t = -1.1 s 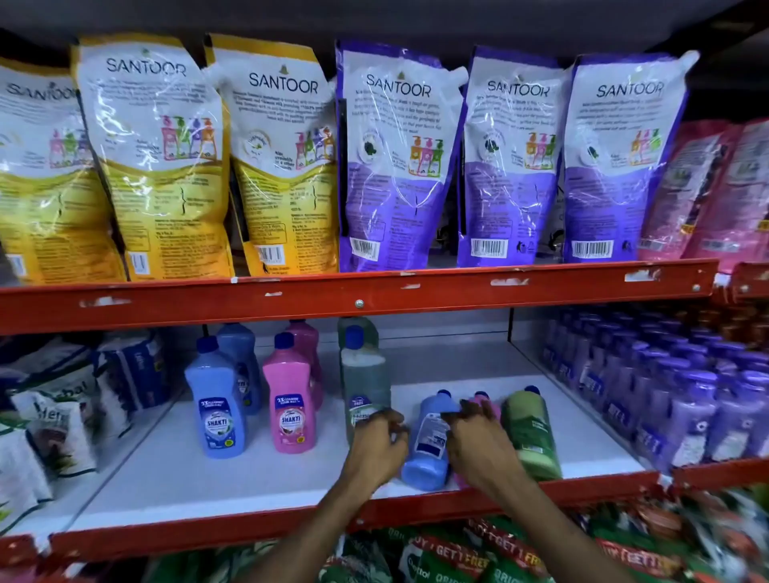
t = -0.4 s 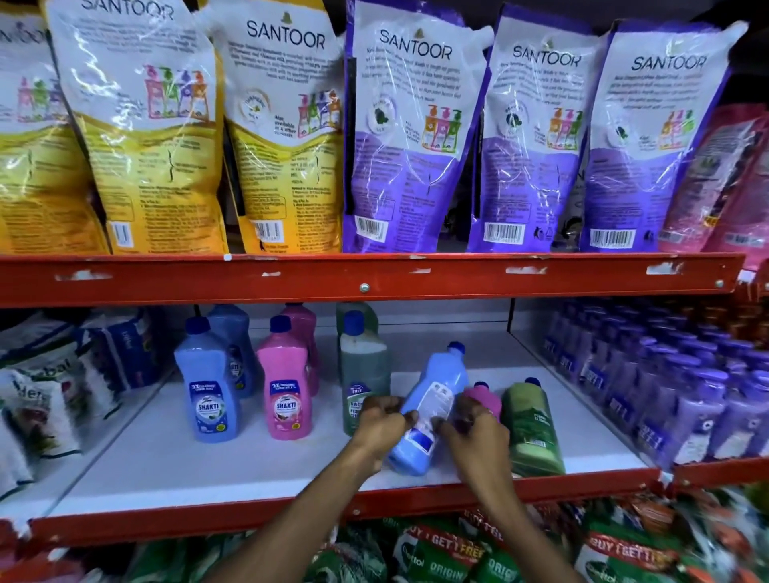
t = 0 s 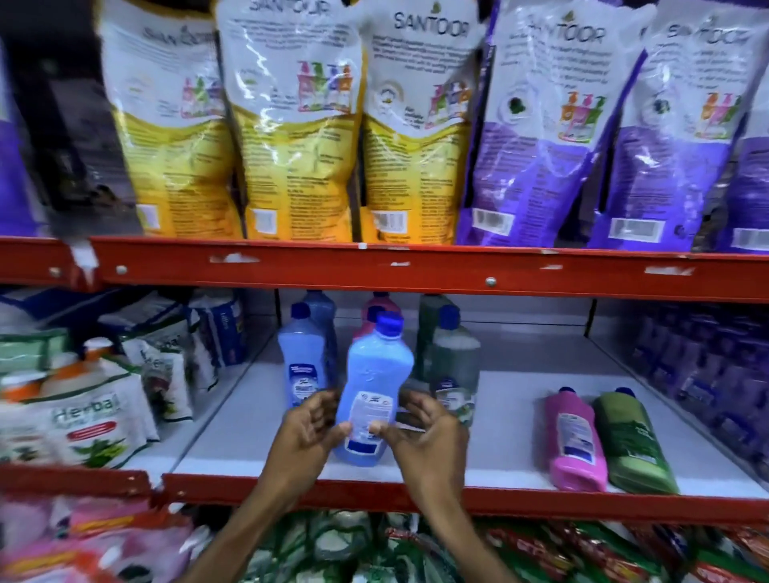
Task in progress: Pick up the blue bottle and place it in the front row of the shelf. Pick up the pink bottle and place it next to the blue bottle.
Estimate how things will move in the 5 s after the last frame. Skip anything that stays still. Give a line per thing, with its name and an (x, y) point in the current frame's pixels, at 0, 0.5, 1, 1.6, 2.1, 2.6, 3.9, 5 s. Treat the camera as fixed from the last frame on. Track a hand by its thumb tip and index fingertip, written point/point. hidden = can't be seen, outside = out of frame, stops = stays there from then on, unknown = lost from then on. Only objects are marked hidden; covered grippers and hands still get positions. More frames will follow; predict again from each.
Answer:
blue Shakti cleaner bottle: (373, 391) (291, 392) (294, 396) (295, 407) (288, 407) stops
pink Shakti cleaner bottle: (573, 440) (573, 440) (573, 440) (573, 440) (573, 440) (573, 440) (379, 406) (379, 407)
left hand: (347, 426)/(350, 396) (279, 423)/(279, 410) (289, 421)/(274, 401) (291, 432)/(277, 410) (316, 442)/(279, 381) (538, 441)/(520, 408) (362, 432)/(355, 400) (373, 439)/(359, 414)
right hand: (370, 430)/(386, 395) (311, 415)/(312, 380) (305, 427)/(312, 393) (314, 433)/(313, 406) (362, 426)/(377, 378) (580, 450)/(582, 422) (391, 435)/(391, 414) (395, 439)/(393, 412)

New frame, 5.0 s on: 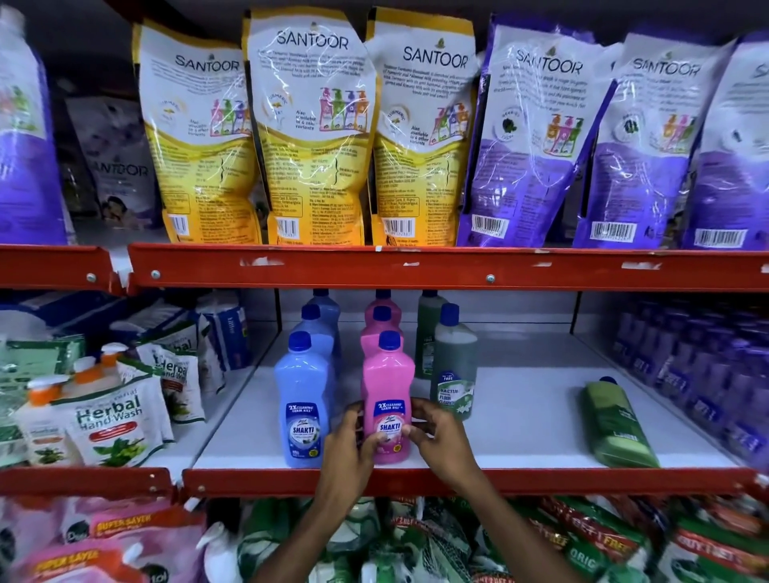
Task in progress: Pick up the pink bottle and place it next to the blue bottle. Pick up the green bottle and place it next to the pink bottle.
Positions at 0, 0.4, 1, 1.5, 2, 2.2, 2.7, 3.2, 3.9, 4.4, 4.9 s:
green cleaner bottle with blue cap: (616, 422) (616, 422) (616, 422) (614, 422) (492, 381) (460, 387) (460, 394) (459, 389) (466, 400) stops
left hand: (383, 429)/(369, 407) (374, 432)/(366, 408) (511, 437)/(508, 400) (608, 425)/(597, 433) (483, 424)/(481, 387) (455, 433)/(448, 396) (436, 429)/(442, 421) (458, 433)/(440, 398) (466, 445)/(451, 421) (420, 442)/(361, 411) (389, 453)/(340, 417)
right hand: (403, 428)/(400, 404) (396, 433)/(398, 407) (571, 420)/(570, 392) (641, 434)/(651, 444) (507, 421)/(520, 388) (479, 425)/(487, 393) (463, 437)/(471, 395) (486, 414)/(474, 388) (495, 424)/(484, 402) (433, 435)/(489, 396) (443, 440)/(501, 404)

